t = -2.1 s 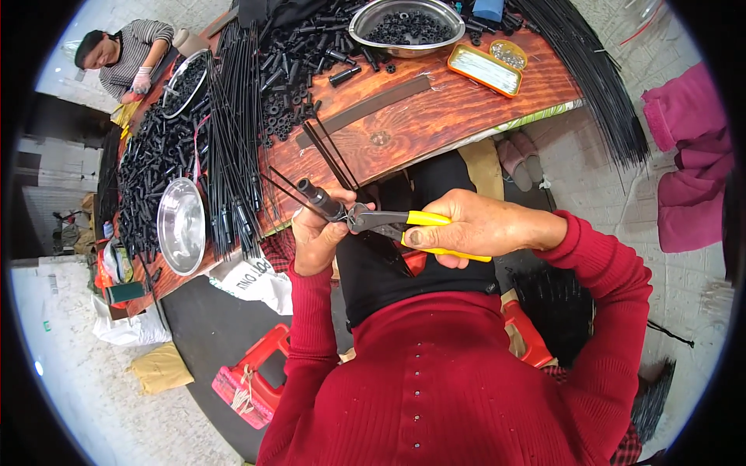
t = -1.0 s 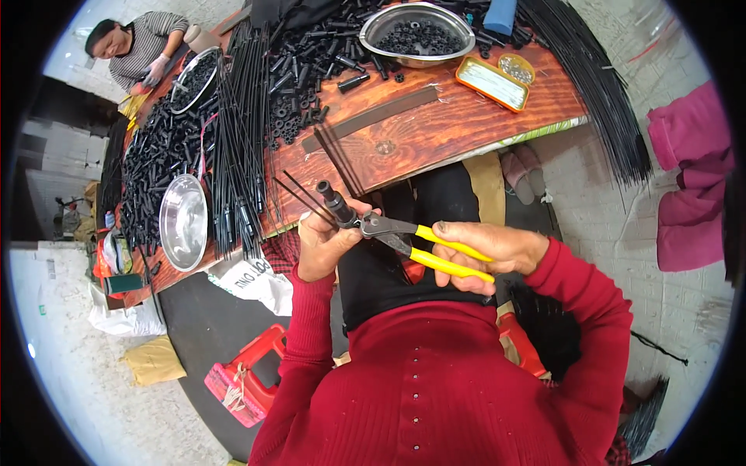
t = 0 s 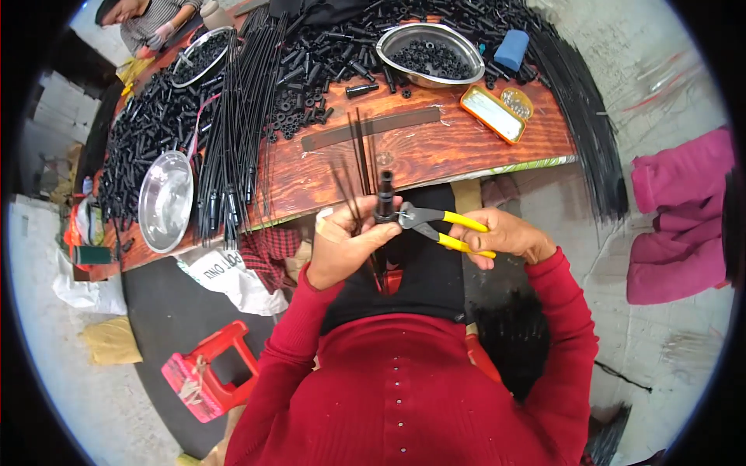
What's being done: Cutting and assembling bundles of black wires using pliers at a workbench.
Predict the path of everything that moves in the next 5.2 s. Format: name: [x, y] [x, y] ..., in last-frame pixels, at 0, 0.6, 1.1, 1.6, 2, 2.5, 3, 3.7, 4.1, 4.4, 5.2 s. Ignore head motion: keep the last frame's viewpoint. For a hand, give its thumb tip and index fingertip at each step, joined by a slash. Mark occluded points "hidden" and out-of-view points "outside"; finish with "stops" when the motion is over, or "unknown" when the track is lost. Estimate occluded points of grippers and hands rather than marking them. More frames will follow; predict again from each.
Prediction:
yellow-handled pliers: [443, 228] [495, 230] [444, 225] [434, 251] [427, 226] [425, 222] [430, 216] [431, 216] [424, 224] [418, 218] [364, 261]
black wire rib bundle with plastic hub: [378, 227] [433, 222] [382, 221] [373, 226] [368, 220] [368, 219] [373, 219] [374, 220] [364, 216] [332, 218] [291, 230]
left hand: [394, 229]/[391, 202] [453, 237]/[441, 189] [394, 219]/[395, 197] [376, 229]/[380, 198] [376, 216]/[379, 195] [377, 213]/[376, 192] [381, 211]/[381, 191] [382, 215]/[383, 194] [362, 212]/[371, 192] [308, 217]/[333, 183] [283, 221]/[291, 226]
right hand: [469, 235]/[457, 248] [513, 256]/[505, 247] [459, 264]/[467, 231] [461, 236]/[452, 300] [441, 266]/[452, 228] [442, 250]/[440, 231] [462, 230]/[434, 196] [455, 223]/[438, 201] [429, 241]/[429, 248] [418, 232]/[410, 241] [371, 275]/[372, 262]

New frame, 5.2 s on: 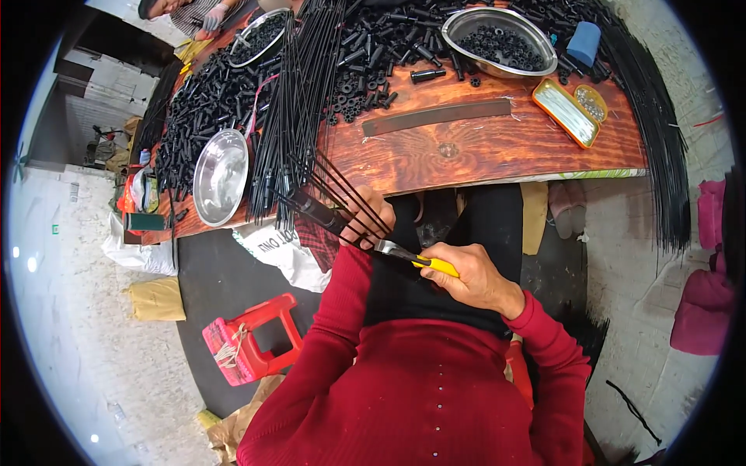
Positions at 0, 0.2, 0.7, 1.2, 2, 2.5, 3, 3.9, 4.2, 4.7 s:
yellow-handled pliers: [417, 259] [417, 259] [410, 257] [364, 222] [427, 159] [466, 168] [465, 216] [462, 212] [466, 213] [460, 215]
black wire rib bundle with plastic hub: [344, 219] [342, 218] [338, 217] [331, 217] [391, 188] [400, 197] [411, 205] [406, 207] stops
left hand: [337, 209]/[343, 216] [332, 203]/[342, 214] [325, 206]/[334, 210] [318, 211]/[330, 211] [391, 176]/[374, 154] [397, 182]/[392, 161] [408, 195]/[408, 166] [409, 201]/[411, 179] stops
right hand: [422, 275]/[425, 261] [421, 275]/[424, 261] [415, 273]/[418, 258] [362, 252]/[370, 225] [406, 199]/[414, 184] [460, 180]/[453, 175] [475, 229]/[462, 219] [471, 225]/[457, 217] [478, 222]/[464, 217] [467, 225]/[456, 222]

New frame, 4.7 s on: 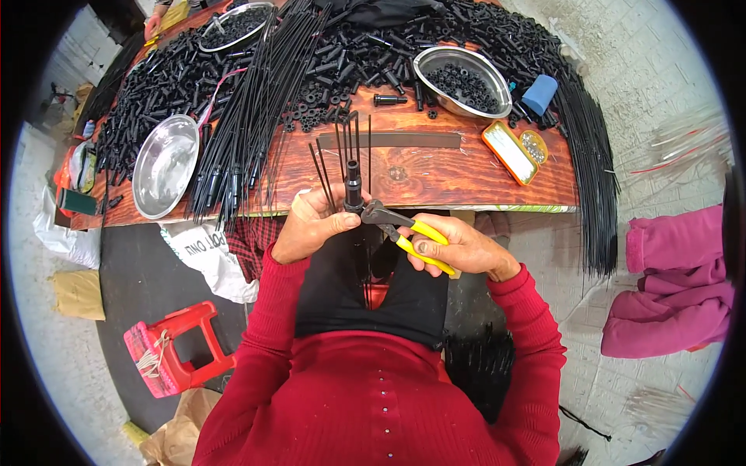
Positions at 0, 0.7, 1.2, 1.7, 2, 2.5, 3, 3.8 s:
yellow-handled pliers: [408, 235] [403, 231] [466, 183] [545, 150] [524, 146] [532, 143] [552, 141] [413, 196]
black wire rib bundle with plastic hub: [357, 224] [355, 212] [349, 204] [351, 211] [350, 209] [360, 207] [358, 207] [366, 223]
left hand: [362, 219]/[365, 201] [355, 214]/[362, 193] [353, 203]/[356, 182] [353, 204]/[354, 186] [353, 204]/[354, 187] [365, 201]/[367, 184] [366, 201]/[366, 184] [375, 220]/[373, 195]
right hand: [415, 244]/[402, 241] [411, 242]/[397, 237] [467, 212]/[451, 198] [541, 155]/[546, 156] [528, 156]/[537, 153] [532, 151]/[539, 148] [544, 144]/[552, 149] [395, 205]/[393, 217]

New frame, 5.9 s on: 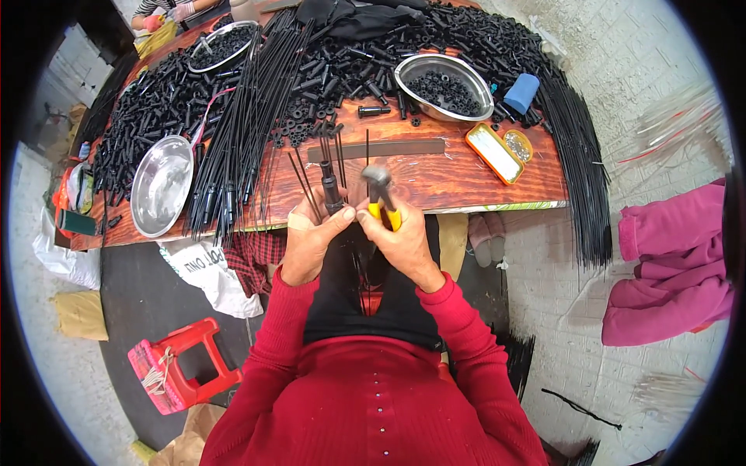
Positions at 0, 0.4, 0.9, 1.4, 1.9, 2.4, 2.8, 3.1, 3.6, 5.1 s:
yellow-handled pliers: [382, 203] [391, 197] [390, 198] [388, 198] [389, 198] [401, 232] [399, 228] [399, 227] [403, 225] [409, 222]
left hand: [352, 210]/[342, 192] [351, 219]/[351, 193] [353, 220]/[353, 194] [353, 219]/[354, 194] [351, 220]/[354, 194] [349, 216]/[352, 191] [350, 218]/[353, 196] [352, 218]/[356, 196] [354, 218]/[357, 196] [358, 220]/[363, 197]
right hand: [361, 215]/[366, 210] [368, 204]/[362, 207] [367, 206]/[362, 206] [364, 207]/[363, 207] [365, 209]/[364, 209] [399, 245]/[397, 241] [397, 245]/[398, 237] [398, 243]/[399, 237] [399, 238]/[409, 236] [396, 231]/[414, 243]

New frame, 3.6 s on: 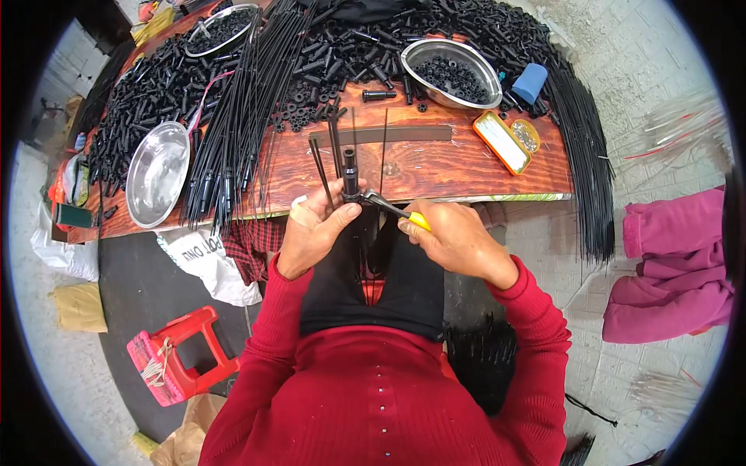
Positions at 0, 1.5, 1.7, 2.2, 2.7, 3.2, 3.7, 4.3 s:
yellow-handled pliers: [410, 216] [416, 212] [411, 210] [417, 204] [412, 206] [398, 209] [436, 159] [436, 166]
black wire rib bundle with plastic hub: [356, 213] [358, 217] [358, 213] [359, 213] [356, 216] [346, 214] [352, 219] [303, 221]
left hand: [358, 207]/[362, 183] [363, 209]/[367, 185] [363, 206]/[366, 182] [360, 206]/[365, 183] [359, 210]/[361, 184] [343, 204]/[350, 180] [350, 212]/[351, 183] [208, 174]/[212, 142]
right hand: [405, 228]/[415, 226] [401, 221]/[420, 234] [402, 218]/[424, 214] [415, 214]/[430, 201] [412, 216]/[430, 208] [384, 217]/[401, 229] [430, 170]/[442, 160] [416, 217]/[386, 247]

